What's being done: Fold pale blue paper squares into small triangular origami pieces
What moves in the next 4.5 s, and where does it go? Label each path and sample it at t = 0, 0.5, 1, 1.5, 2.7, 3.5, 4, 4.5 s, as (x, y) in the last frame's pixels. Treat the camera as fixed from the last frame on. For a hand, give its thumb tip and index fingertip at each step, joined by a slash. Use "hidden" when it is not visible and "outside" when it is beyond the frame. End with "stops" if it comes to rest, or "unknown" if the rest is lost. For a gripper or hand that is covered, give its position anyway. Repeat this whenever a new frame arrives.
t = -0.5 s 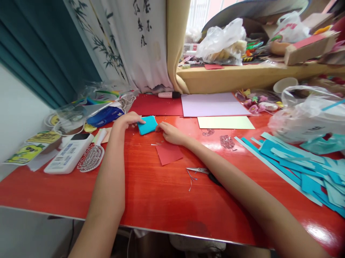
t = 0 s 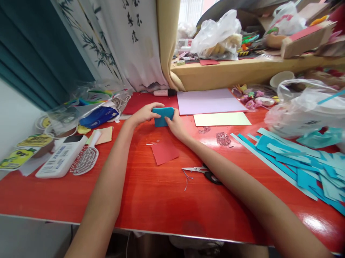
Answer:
stack of bright blue paper squares: (163, 116) (164, 116) (164, 116) (163, 117) (167, 110) (160, 107) (150, 114) (154, 117)
red paper square: (164, 152) (164, 152) (164, 152) (164, 152) (164, 152) (164, 152) (153, 158) (153, 150)
left hand: (161, 117)/(165, 107) (162, 121)/(168, 105) (163, 123)/(168, 104) (156, 119)/(163, 115) (161, 108)/(163, 101) (156, 109)/(154, 110) (143, 116)/(145, 115) unknown
right hand: (166, 118)/(168, 112) (166, 121)/(168, 110) (165, 120)/(167, 111) (168, 119)/(167, 116) (171, 113)/(170, 113) (175, 111)/(172, 110) (160, 153)/(159, 138) (167, 144)/(156, 144)

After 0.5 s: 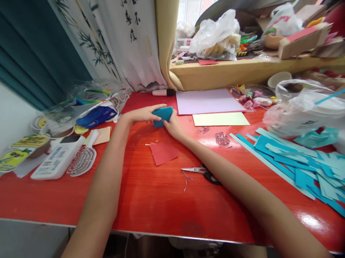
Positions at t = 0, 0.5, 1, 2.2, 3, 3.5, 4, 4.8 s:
stack of bright blue paper squares: (163, 116) (164, 116) (162, 117) (166, 110) (159, 107) (149, 114) (153, 117) (160, 122)
red paper square: (164, 153) (164, 153) (164, 153) (164, 153) (164, 153) (152, 158) (152, 150) (215, 137)
black-handled scissors: (203, 171) (203, 171) (203, 171) (203, 171) (203, 171) (203, 171) (203, 171) (248, 150)
left hand: (161, 121)/(167, 105) (163, 123)/(167, 104) (155, 119)/(162, 115) (160, 107)/(162, 101) (155, 109)/(154, 110) (142, 116)/(144, 115) unknown
right hand: (165, 121)/(167, 110) (165, 120)/(166, 111) (167, 119)/(166, 116) (170, 113)/(170, 112) (174, 111)/(171, 110) (159, 153)/(159, 138) (166, 144)/(155, 144) (211, 159)/(216, 143)

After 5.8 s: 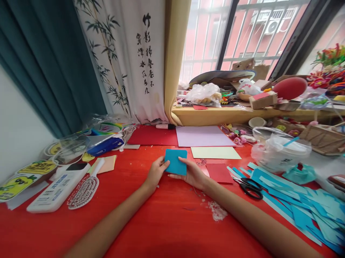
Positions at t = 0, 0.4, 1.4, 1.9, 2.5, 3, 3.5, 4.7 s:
stack of pale blue paper squares: hidden hidden (190, 170) (190, 175) (188, 172) (187, 175) (187, 175) (183, 172)
stack of bright blue paper squares: (176, 162) (180, 161) (179, 170) (178, 167) (177, 165) (178, 167) (178, 166) (177, 162)
left hand: (171, 160)/(172, 159) (172, 166)/(171, 151) (183, 187)/(178, 157) (181, 181)/(177, 155) (180, 177)/(175, 155) (183, 180)/(177, 159) (181, 177)/(176, 159) (177, 168)/(174, 159)
right hand: (178, 159)/(171, 157) (177, 166)/(172, 160) (181, 171)/(172, 170) (182, 163)/(171, 167) (187, 152)/(170, 164) (186, 153)/(169, 166) stops

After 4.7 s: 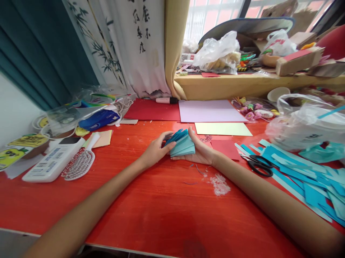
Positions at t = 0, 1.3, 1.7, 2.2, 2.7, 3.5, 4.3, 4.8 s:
stack of pale blue paper squares: (183, 147) (183, 147) (183, 148) (184, 148) (183, 147) (180, 143) (181, 136) (178, 140)
stack of bright blue paper squares: (177, 137) (175, 136) (174, 138) (174, 139) (174, 140) (167, 129) (139, 133) (139, 133)
left hand: (176, 143)/(174, 134) (176, 142)/(175, 134) (178, 145)/(175, 135) (179, 147)/(175, 135) (172, 147)/(175, 136) (163, 135)/(166, 129) (172, 147)/(175, 128) (167, 143)/(168, 126)
right hand: (187, 127)/(168, 140) (183, 130)/(167, 140) (182, 130)/(167, 139) (182, 130)/(166, 140) (181, 132)/(169, 140) (179, 143)/(171, 140) (178, 138)/(177, 135) (179, 143)/(180, 132)

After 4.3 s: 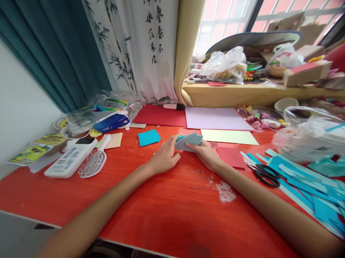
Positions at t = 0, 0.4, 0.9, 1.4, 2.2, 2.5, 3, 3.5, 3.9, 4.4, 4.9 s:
stack of pale blue paper squares: (188, 142) (185, 146) (184, 143) (175, 138) (167, 135) (171, 132) stops
stack of tan and yellow paper squares: (114, 140) (114, 140) (114, 140) (115, 137) (116, 132) (173, 157) (185, 147) (184, 150) stops
left hand: (179, 152)/(182, 135) (175, 148)/(176, 132) (140, 130)/(144, 127) unknown
right hand: (185, 144)/(184, 141) (186, 148)/(188, 138) (188, 145)/(187, 139) (180, 139)/(177, 128) (169, 137)/(167, 127) (166, 160)/(167, 142) (185, 147)/(180, 140) (184, 153)/(178, 144) stops

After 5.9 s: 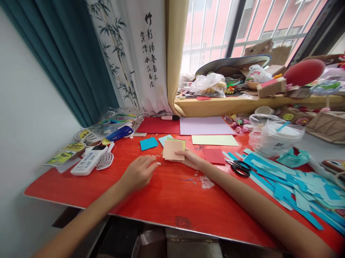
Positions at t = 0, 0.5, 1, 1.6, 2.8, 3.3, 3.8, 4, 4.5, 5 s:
stack of tan and yellow paper squares: (174, 150) (180, 148) (179, 149) (179, 150) stops
left hand: (151, 167)/(157, 165) (172, 145)/(172, 137) (170, 144)/(171, 146) (174, 147)/(173, 140) (176, 153)/(174, 146) (177, 153)/(173, 148) (177, 154)/(175, 147) (177, 154)/(174, 148) stops
right hand: (175, 153)/(172, 146) (178, 152)/(176, 145) (187, 139)/(175, 142) (189, 139)/(174, 141) (187, 141)/(175, 143) (187, 141)/(173, 143) (186, 141)/(173, 143) (186, 141)/(173, 143) (183, 143)/(173, 144) (182, 144)/(173, 146)

